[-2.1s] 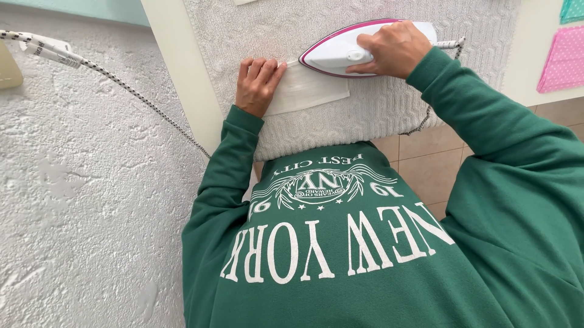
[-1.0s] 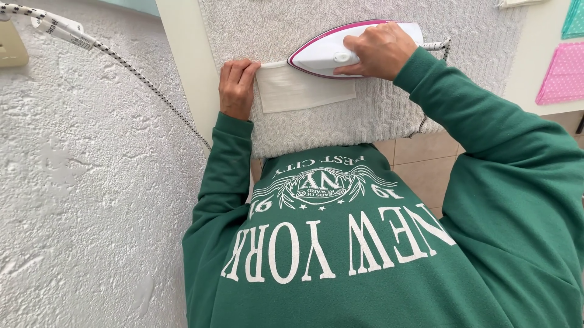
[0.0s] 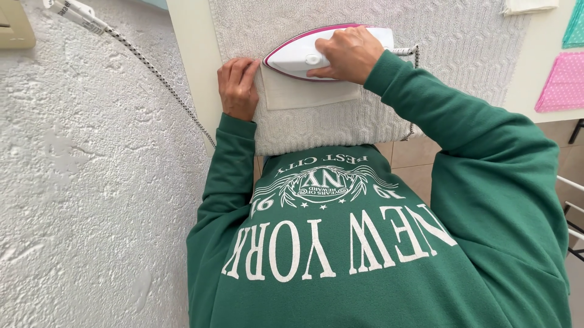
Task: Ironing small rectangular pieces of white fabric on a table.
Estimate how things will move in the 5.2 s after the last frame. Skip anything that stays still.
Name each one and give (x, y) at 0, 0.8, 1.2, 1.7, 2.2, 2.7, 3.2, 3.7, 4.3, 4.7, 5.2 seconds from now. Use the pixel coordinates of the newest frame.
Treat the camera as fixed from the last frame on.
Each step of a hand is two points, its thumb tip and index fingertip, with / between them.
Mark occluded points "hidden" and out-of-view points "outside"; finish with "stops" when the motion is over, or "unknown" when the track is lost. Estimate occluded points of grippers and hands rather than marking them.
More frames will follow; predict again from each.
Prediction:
white and pink iron: (328, 53) (328, 53) (342, 53) (344, 55) (343, 54) (342, 54) (343, 54) (342, 52) (328, 52) (315, 52) (324, 50)
left hand: (253, 68)/(258, 60) (258, 66)/(252, 49) (257, 65)/(256, 48) (253, 69)/(258, 55) (259, 68)/(263, 59) (260, 68)/(264, 59) (261, 68)/(263, 61) (259, 71)/(264, 64) (247, 73)/(254, 59) (236, 72)/(221, 55) (252, 77)/(242, 58)
right hand: (310, 69)/(329, 48) (309, 69)/(328, 49) (321, 69)/(341, 49) (323, 68)/(345, 47) (324, 69)/(344, 48) (324, 69)/(343, 47) (324, 70)/(343, 48) (323, 70)/(341, 47) (308, 70)/(326, 49) (296, 68)/(313, 47) (305, 63)/(323, 45)

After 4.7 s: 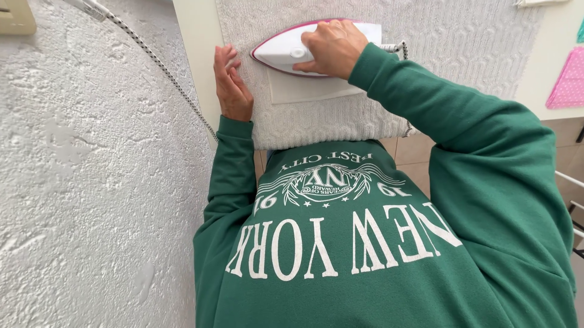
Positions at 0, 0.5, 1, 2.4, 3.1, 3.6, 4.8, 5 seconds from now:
white and pink iron: (316, 47) (323, 46) (375, 50) (428, 62) stops
small white fabric rectangle: (316, 83) (316, 83) (316, 83) (306, 78) (294, 74) (289, 75) outside outside
left hand: (236, 67)/(221, 50) (253, 72)/(242, 53) (266, 76)/(256, 54) (278, 71)/(274, 65) (257, 62)/(254, 69) (251, 62)/(246, 70) outside outside
right hand: (297, 64)/(314, 43) (306, 59)/(324, 40) (363, 55)/(389, 40) (338, 69)/(331, 52) (339, 45)/(345, 48) (335, 44)/(342, 46) unknown

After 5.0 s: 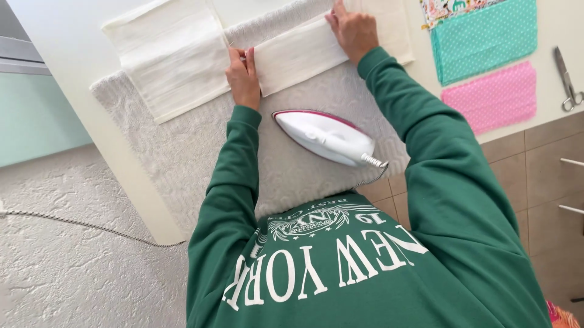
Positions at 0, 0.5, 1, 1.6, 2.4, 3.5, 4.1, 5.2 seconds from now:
white and pink iron: (326, 137) (326, 137) (326, 137) (326, 137) (326, 137) (326, 137) (326, 137) (250, 168)
small white fabric rectangle: (298, 54) (284, 59) stops
small white fabric rectangle: (388, 27) (388, 27) (383, 47) (381, 46) (347, 52) (164, 189) (163, 185) (187, 175)
left hand: (251, 47)/(249, 55) (219, 85)/(210, 80) (210, 118)/(201, 113) (206, 122)/(197, 115) (243, 125)/(220, 103) (125, 188)/(120, 185) (138, 219)/(124, 214) (108, 216)/(90, 208)
right hand: (328, 10)/(336, 8) (387, 38)/(391, 41) (376, 69)/(377, 66) (370, 69)/(371, 63) (333, 49)/(342, 42) (194, 158)/(194, 153) (209, 188)/(204, 165) (201, 208)/(213, 184)

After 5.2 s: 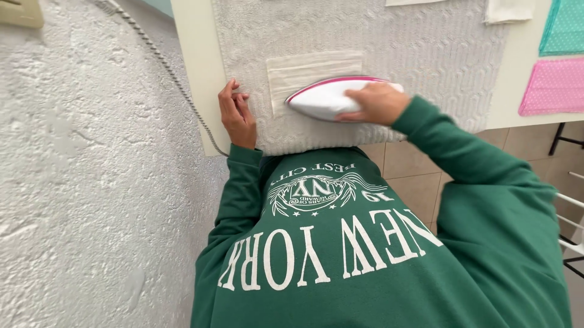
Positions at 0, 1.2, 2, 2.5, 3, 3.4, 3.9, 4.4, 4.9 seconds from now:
white and pink iron: (343, 98) (312, 77) (356, 92) (356, 80) (316, 88) (311, 89) (385, 73) (466, 67) (459, 59)
left hand: (242, 97)/(235, 79) (232, 97)/(225, 78) (313, 78)/(303, 50) (313, 80)/(303, 52) (252, 99)/(227, 78) (281, 98)/(267, 72) (306, 89)/(295, 62) (359, 62)/(358, 43) (358, 55)/(357, 47)
right hand: (342, 117)/(354, 97) (301, 87)/(317, 71) (350, 83)/(370, 93) (357, 73)/(373, 80) (310, 86)/(327, 92) (306, 84)/(325, 85) (393, 68)/(402, 70) (447, 58)/(480, 42) (367, 57)/(370, 50)

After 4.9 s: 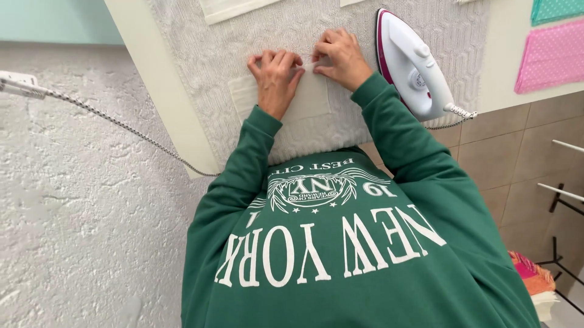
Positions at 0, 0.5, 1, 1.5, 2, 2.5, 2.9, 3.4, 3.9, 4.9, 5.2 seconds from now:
white and pink iron: (412, 67) (412, 67) (412, 67) (412, 67) (412, 67) (380, 80) (368, 70) (349, 59) (330, 52) (293, 50) (282, 50)
small white fabric rectangle: (280, 97) (268, 95) (267, 97) (267, 97) (267, 95) (270, 95) (269, 95) (267, 94) stops
left hand: (304, 68)/(300, 61) (296, 69)/(299, 60) (293, 75)/(303, 64) (293, 76)/(304, 65) (293, 75)/(305, 64) (294, 73)/(305, 60) (292, 71)/(302, 58) (273, 68)/(274, 64) (244, 73)/(243, 65) (216, 81)/(216, 72) (212, 83)/(212, 72)
right hand: (316, 67)/(317, 60) (310, 62)/(310, 58) (308, 61)/(310, 60) (310, 64)/(309, 62) (355, 47)/(359, 35) (372, 74)/(395, 64) (357, 78)/(381, 61) (340, 71)/(361, 54) (321, 69)/(340, 48) (285, 68)/(298, 43) (274, 69)/(286, 44)

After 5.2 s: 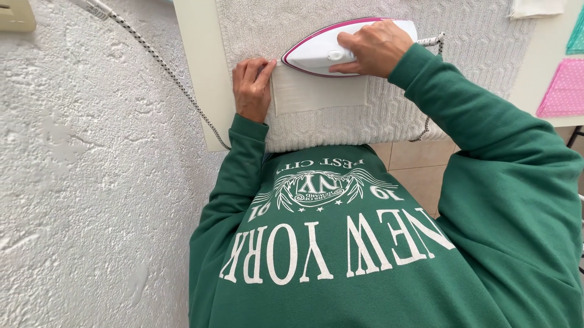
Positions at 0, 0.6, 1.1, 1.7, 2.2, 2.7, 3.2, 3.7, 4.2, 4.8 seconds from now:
white and pink iron: (349, 47) (324, 52) (319, 51) (343, 51) (376, 51) (401, 51) (419, 47) (389, 56) (388, 55) (383, 57)
left hand: (270, 71)/(275, 60) (245, 85)/(247, 58) (246, 85)/(247, 58) (257, 86)/(268, 61) (253, 86)/(268, 60) (253, 86)/(268, 61) (254, 86)/(269, 61) (255, 86)/(270, 61) (255, 86)/(270, 61) (283, 66)/(275, 56)
right hand: (333, 65)/(350, 42) (308, 67)/(325, 45) (301, 66)/(318, 43) (327, 60)/(347, 40) (362, 56)/(387, 40) (388, 52)/(416, 38) (406, 47)/(434, 31) (374, 59)/(399, 45) (373, 58)/(397, 42) (367, 66)/(389, 45)

